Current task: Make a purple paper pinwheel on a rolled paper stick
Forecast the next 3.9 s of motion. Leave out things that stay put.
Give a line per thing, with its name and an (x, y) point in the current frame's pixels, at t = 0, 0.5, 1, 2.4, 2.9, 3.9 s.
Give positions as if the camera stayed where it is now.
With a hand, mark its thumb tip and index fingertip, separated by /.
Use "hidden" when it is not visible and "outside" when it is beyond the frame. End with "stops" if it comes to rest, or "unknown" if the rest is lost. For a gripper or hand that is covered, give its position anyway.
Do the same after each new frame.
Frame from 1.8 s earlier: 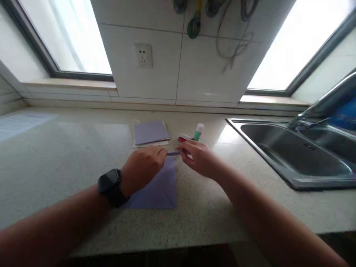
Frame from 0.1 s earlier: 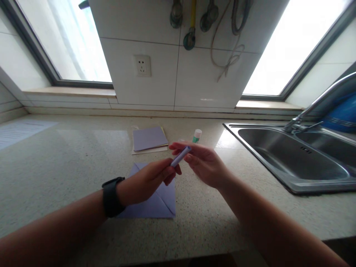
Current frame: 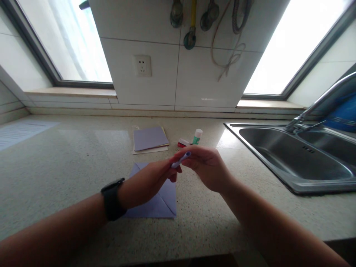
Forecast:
rolled purple paper stick: (178, 162) (177, 165) (177, 161) (175, 156) (176, 159) (177, 167)
left hand: (175, 169)/(179, 176) (176, 169)/(183, 165) (173, 166)/(174, 164) (171, 163)/(178, 155) (177, 168)/(178, 164) (179, 180)/(182, 181)
right hand: (180, 162)/(175, 157) (179, 169)/(167, 160) (174, 164)/(167, 154) (173, 162)/(177, 153) (175, 164)/(179, 158) (174, 174)/(175, 163)

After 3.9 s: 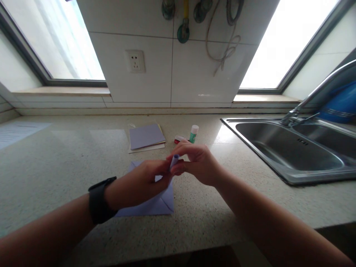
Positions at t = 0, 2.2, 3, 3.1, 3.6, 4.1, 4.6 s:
rolled purple paper stick: (173, 163) (170, 157) (169, 158) (169, 158) (170, 157) (170, 158) (166, 157)
left hand: (175, 176)/(178, 177) (167, 159)/(164, 164) (164, 158)/(163, 161) (166, 162)/(164, 165) (163, 153)/(164, 157) (160, 153)/(162, 157) (166, 168)/(158, 169)
right hand: (169, 171)/(170, 159) (171, 150)/(176, 158) (170, 157)/(171, 158) (171, 153)/(172, 156) (171, 161)/(174, 162) (170, 167)/(172, 167) (172, 149)/(171, 153)

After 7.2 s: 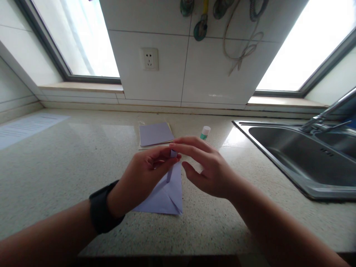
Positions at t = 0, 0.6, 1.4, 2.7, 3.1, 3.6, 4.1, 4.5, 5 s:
left hand: (179, 160)/(184, 151) (181, 167)/(187, 163) (178, 164)/(181, 160) (170, 163)/(173, 164) (169, 162)/(173, 163) (172, 163)/(174, 162) (173, 162)/(177, 165) (174, 163)/(177, 165) (176, 164)/(179, 164)
right hand: (186, 164)/(170, 149) (182, 166)/(178, 151) (185, 163)/(184, 159) (186, 158)/(190, 157) (185, 158)/(188, 160) (185, 156)/(188, 159) (183, 158)/(183, 159) (182, 159)/(182, 159) (190, 145)/(189, 144)

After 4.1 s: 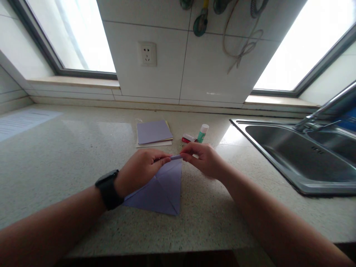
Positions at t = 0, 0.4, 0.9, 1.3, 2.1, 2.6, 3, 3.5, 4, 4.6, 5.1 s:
rolled purple paper stick: (172, 158) (171, 159) (166, 161) (159, 162) (161, 162) (163, 165) (162, 163) (161, 165) (176, 167) (181, 175) (180, 173)
small clear tape roll: (185, 147) (185, 147) (185, 147) (185, 147) (182, 147) (181, 159) (179, 150) (181, 150) (185, 159) (186, 168) (186, 166)
left hand: (172, 160)/(176, 163) (173, 161)/(176, 163) (175, 162)/(178, 163) (171, 151)/(173, 153) (172, 149)/(174, 150) (174, 154)/(178, 157) (173, 151)/(176, 151) (174, 152)/(179, 151) (177, 172)/(188, 168) (176, 179)/(189, 175) (178, 178)/(189, 173)
right hand: (182, 156)/(182, 157) (180, 157)/(180, 157) (189, 143)/(188, 142) (184, 151)/(182, 152) (186, 143)/(183, 147) (182, 160)/(189, 151) (183, 150)/(190, 148) (184, 158)/(183, 160) (192, 164)/(185, 170) (191, 172)/(181, 174) (192, 170)/(184, 173)

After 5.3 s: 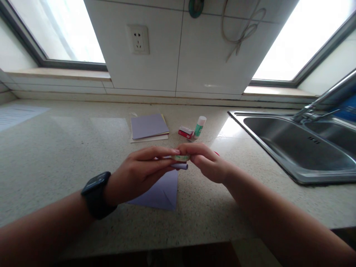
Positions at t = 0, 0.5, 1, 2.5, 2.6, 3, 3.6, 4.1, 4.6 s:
small clear tape roll: (181, 157) (184, 152) (181, 158) (179, 159) (179, 159) (179, 159) (178, 159) (177, 154) (174, 145)
left hand: (169, 170)/(182, 164) (167, 167)/(181, 160) (168, 170)/(182, 163) (170, 170)/(175, 165) (170, 171)/(177, 166) (170, 170)/(178, 165) (170, 169)/(177, 164) (167, 167)/(176, 161) (167, 165)/(177, 159)
right hand: (191, 160)/(181, 164) (191, 158)/(188, 164) (192, 160)/(187, 166) (186, 159)/(181, 163) (186, 161)/(182, 166) (186, 160)/(182, 166) (183, 162)/(181, 165) (178, 158)/(180, 164) (179, 147)/(178, 152)

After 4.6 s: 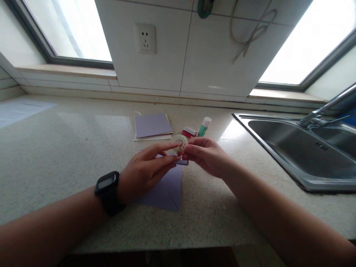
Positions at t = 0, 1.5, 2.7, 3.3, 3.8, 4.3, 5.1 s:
rolled purple paper stick: (177, 162) (182, 183) stops
small clear tape roll: (179, 145) (185, 173) (184, 169) stops
left hand: (172, 165)/(182, 160) (179, 186)/(186, 181) (180, 181)/(190, 177) (179, 182)/(190, 178) stops
right hand: (185, 147)/(183, 152) (187, 175)/(187, 173) (192, 171)/(188, 171) (193, 171)/(189, 173) (193, 171)/(187, 174) (195, 170)/(188, 172) (194, 173)/(187, 177)

